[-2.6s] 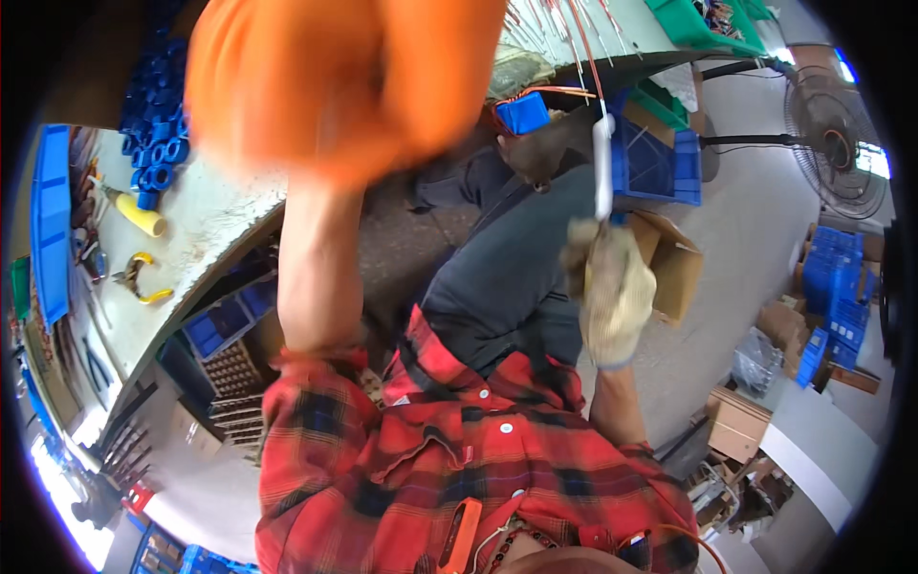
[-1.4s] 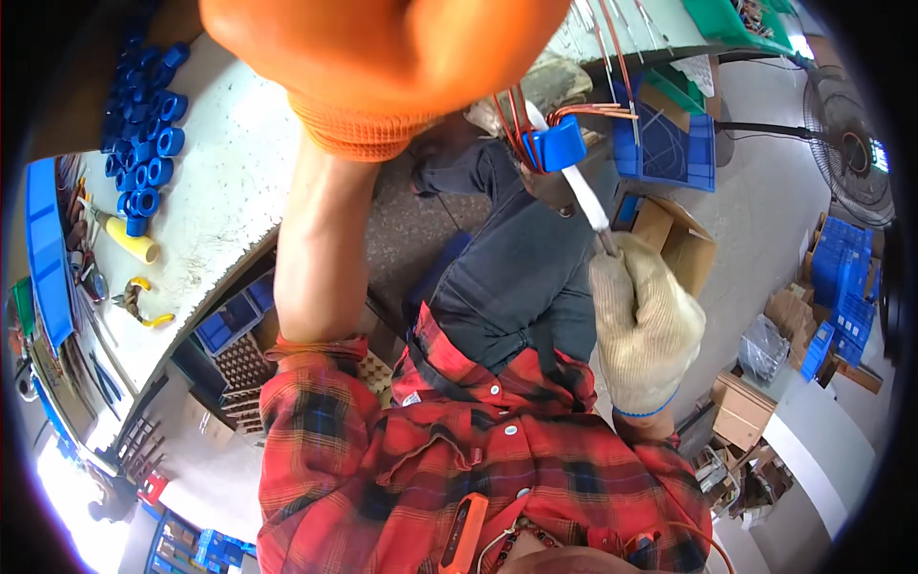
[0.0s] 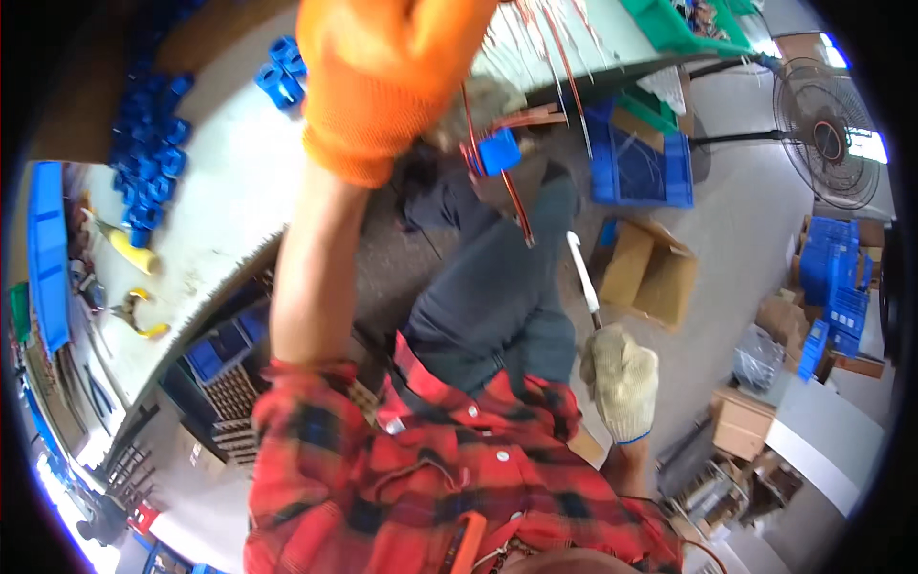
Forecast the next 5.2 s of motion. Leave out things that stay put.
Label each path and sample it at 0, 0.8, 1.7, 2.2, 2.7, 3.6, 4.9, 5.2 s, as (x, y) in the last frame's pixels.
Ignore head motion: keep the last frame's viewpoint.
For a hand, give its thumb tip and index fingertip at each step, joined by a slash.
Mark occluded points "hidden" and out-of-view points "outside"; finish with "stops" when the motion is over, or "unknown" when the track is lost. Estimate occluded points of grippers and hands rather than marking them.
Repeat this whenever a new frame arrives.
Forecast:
hook tool with white-wrapped shaft and yellow handle: (590, 294) (474, 308) (526, 204) (539, 226) (526, 205) (523, 228) (537, 231) (554, 237)
left hand: outside/(447, 11) (392, 166)/(424, 109) (509, 15)/(513, 26) (515, 54)/(515, 44) (489, 41)/(492, 42) (469, 33)/outside (622, 346)/(643, 309) (613, 335)/(630, 300)
right hand: (586, 344)/(579, 358) (525, 199)/(531, 191) (560, 260)/(556, 267) (561, 269)/(556, 277) (536, 256)/(534, 267) (545, 277)/(540, 295) (626, 269)/(609, 255) (611, 261)/(594, 253)

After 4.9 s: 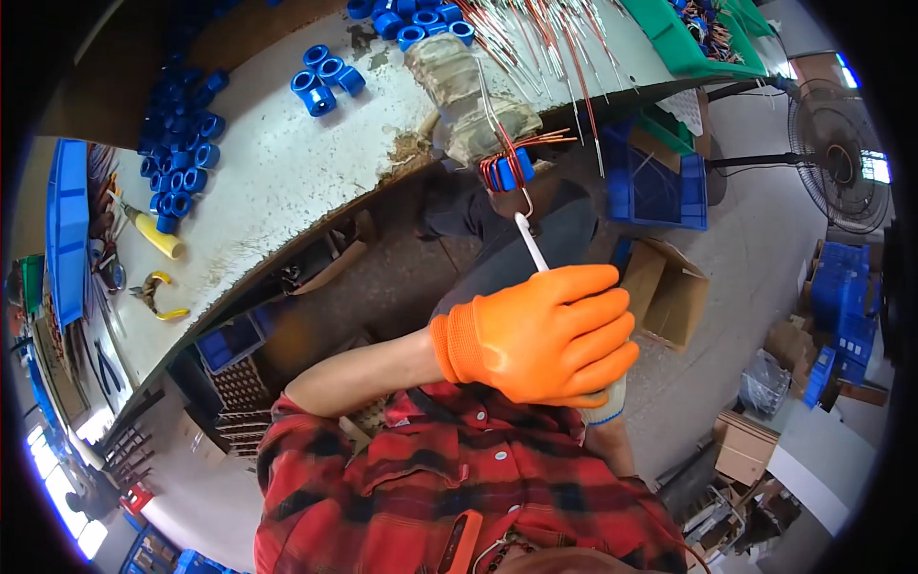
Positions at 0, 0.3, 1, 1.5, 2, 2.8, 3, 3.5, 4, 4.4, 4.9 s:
hook tool with white-wrapped shaft and yellow handle: (538, 258) (553, 264) (498, 225) (554, 245) (520, 219) (578, 324) hidden hidden hidden (549, 260) (772, 42)
blue ring core wound with copper wire: (508, 171) (508, 171) (508, 171) (508, 171) (508, 171) (508, 171) (508, 171) (508, 171) (508, 171) (508, 171) (710, 27)
left hand: (609, 366)/(630, 333) (603, 356)/(619, 325) (561, 345)/(556, 297) (516, 287)/(498, 216) (613, 355)/(619, 322) (624, 385)/(626, 369) (602, 325)/(602, 256) (601, 312)/(607, 255) (528, 293)/(542, 272) (334, 121)/(331, 78) (330, 125)/(329, 87)
right hand: (616, 296)/(603, 283) (604, 288)/(590, 280) (558, 304)/(553, 310) (556, 285)/(548, 292) (554, 302)/(546, 309) (617, 344)/(606, 352) (591, 339)/(581, 350) (545, 310)/(535, 341) (549, 314)/(550, 336) (559, 305)/(556, 319) (683, 76)/(681, 71)

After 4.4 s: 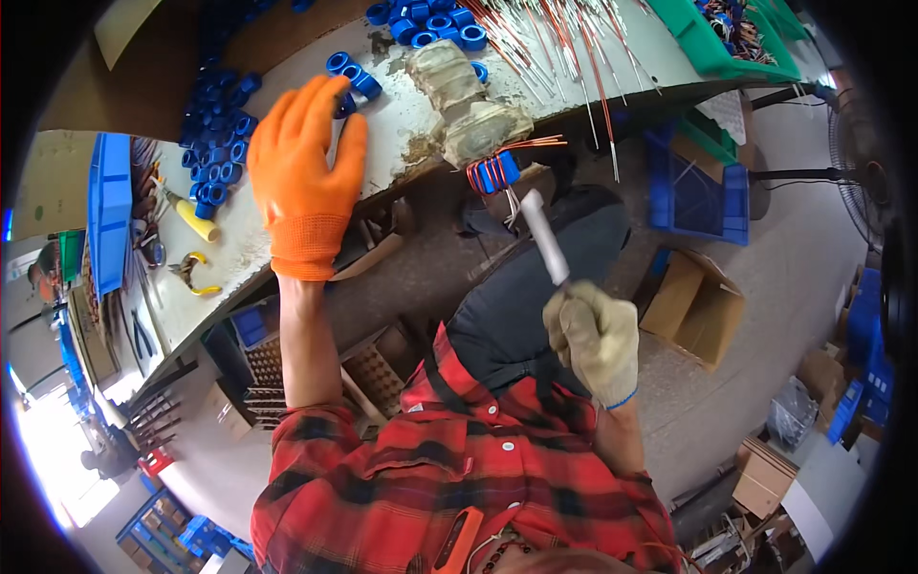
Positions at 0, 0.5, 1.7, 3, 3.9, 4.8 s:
hook tool with white-wrapped shaft and yellow handle: (552, 258) (780, 21) (562, 205) (711, 209) hidden (555, 247)
blue ring core wound with copper wire: (493, 172) (710, 10) hidden hidden hidden hidden
blue ring core: (344, 105) (344, 106) (500, 168) (515, 178) stops
bunch of copper wire strands: hidden hidden hidden (640, 150) (546, 303) (480, 285)
left hand: (347, 120)/(341, 82) (341, 125)/(338, 91) (511, 221)/(498, 148) (539, 288)/(537, 230) (494, 242)/(526, 210) (415, 223)/(443, 196)
right hand: (558, 305)/(556, 318) (683, 65)/(683, 60) (502, 283)/(481, 295) (646, 240)/(634, 244) (626, 414)/(620, 411) (497, 291)/(493, 283)

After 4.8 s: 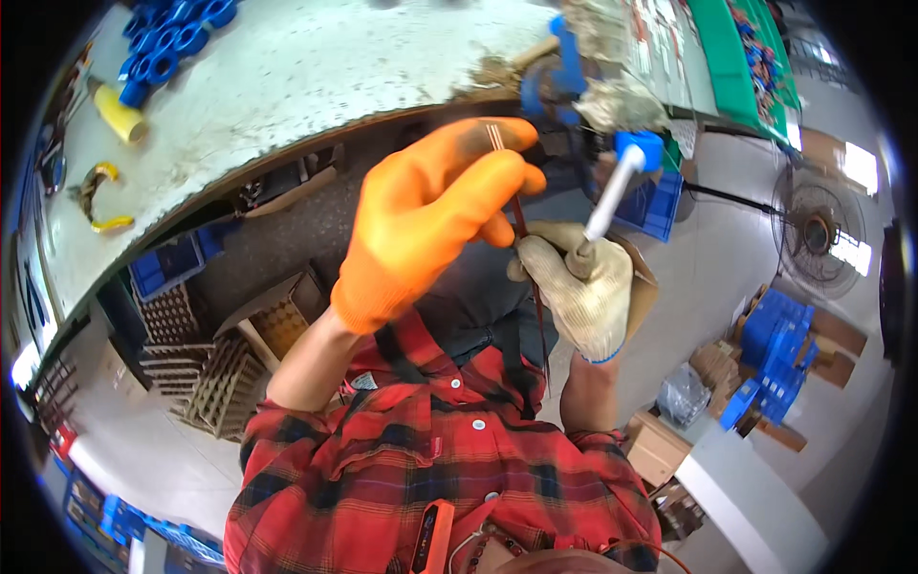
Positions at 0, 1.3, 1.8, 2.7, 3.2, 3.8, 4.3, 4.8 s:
hook tool with white-wrapped shaft and yellow handle: (601, 218) (666, 167) (668, 188) outside (618, 240) (618, 179) (625, 191) (629, 293)
bunch of copper wire strands: (525, 244) (646, 188) (642, 187) (665, 77) (629, 90) (617, 111) (616, 125) (621, 174)
left hand: (490, 154)/(505, 130) (580, 158)/(583, 149) (581, 178)/(576, 163) (622, 179)/(572, 173) (596, 135)/(557, 143) (584, 142)/(561, 134) (578, 130)/(555, 129) (575, 148)/(548, 148)
right hand: (524, 252)/(516, 241) (642, 205)/(641, 193) (635, 220)/(635, 203) (656, 92)/(666, 78) (609, 292)/(596, 301) (614, 248)/(615, 248) (624, 253)/(599, 276) (608, 346)/(596, 350)

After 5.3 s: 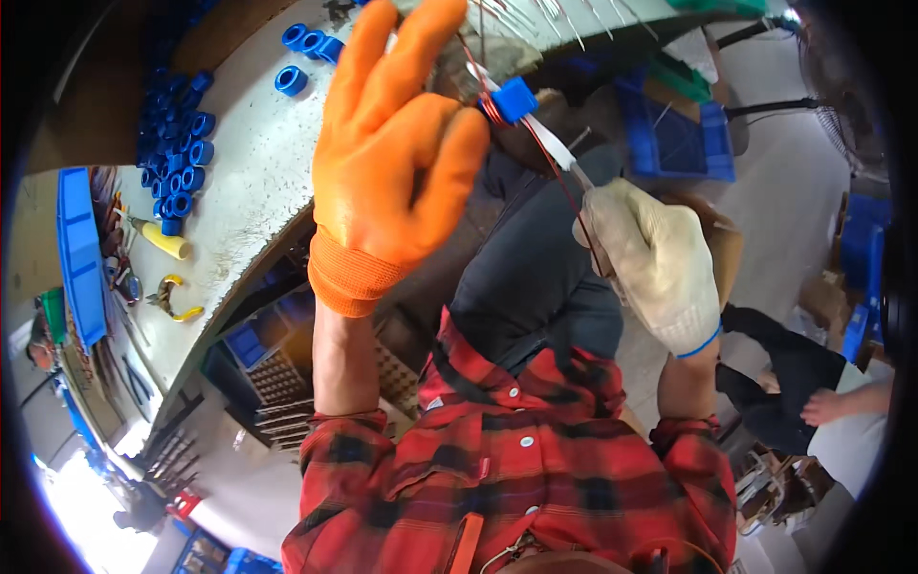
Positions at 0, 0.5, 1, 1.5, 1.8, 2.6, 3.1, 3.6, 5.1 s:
hook tool with white-wrapped shaft and yellow handle: (559, 152) (654, 260) (635, 334) (581, 195) (543, 156) (544, 149) (528, 162) (622, 282) (530, 217)
bunch of copper wire strands: (524, 125) (528, 153) (551, 183) (474, 48) (480, 66) (487, 53) (492, 52) (495, 131) (467, 67)
left hand: (470, 119)/(445, 130) (456, 145)/(435, 156) (493, 131)/(464, 124) outside outside outside outside (661, 146)/(669, 135) outside
right hand: (581, 227)/(580, 252) (644, 314)/(636, 325) (655, 370)/(638, 391) (622, 256)/(622, 265) (570, 205)/(564, 235) (593, 222)/(593, 239) (595, 266)/(600, 272) (646, 320)/(637, 340) (562, 271)/(555, 309)

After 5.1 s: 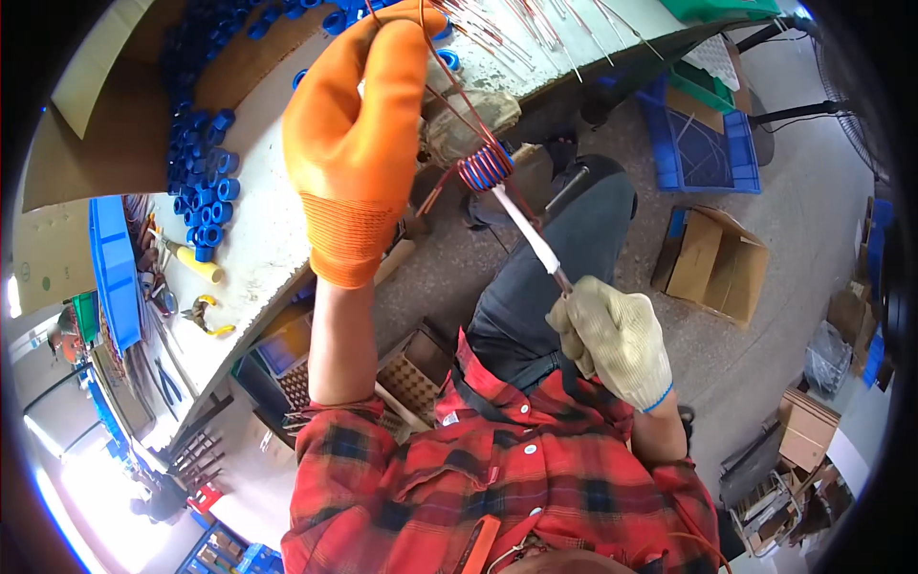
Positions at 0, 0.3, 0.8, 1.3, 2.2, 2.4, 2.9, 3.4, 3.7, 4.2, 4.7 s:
hook tool with white-wrapped shaft and yellow handle: (542, 251) (599, 344) (532, 239) (595, 341) (594, 345) (623, 287) (529, 297) (572, 228) (592, 188) (642, 76) (634, 173)
blue ring core: (485, 166) (485, 166) (485, 166) (485, 166) (485, 166) (491, 159) (509, 140) (492, 180) (480, 207) (481, 141) (485, 143)
bunch of copper wire strands: (470, 115) (448, 114) (448, 98) (524, 209) (542, 197) (526, 211) (597, 99) (609, 100) (379, 152) (400, 196) (412, 210)
left hand: (414, 27)/(444, 22) (317, 43)/(349, 27) (384, 17)/(416, 3) (380, 23)/outside (494, 211)/(515, 91) (465, 220)/(515, 105) (527, 157)/(517, 68) (509, 179)/(504, 113) (428, 200)/(461, 153) (444, 200)/(448, 167) (467, 209)/(453, 171)
right hand: (570, 304)/(563, 339) (633, 341)/(610, 373) (563, 298)/(550, 323) (621, 365)/(607, 394) (612, 381)/(605, 414) (631, 332)/(618, 362) (581, 320)/(577, 340) (593, 301)/(583, 309) (549, 273)/(544, 259) (547, 161)/(545, 143) (547, 229)/(554, 202)

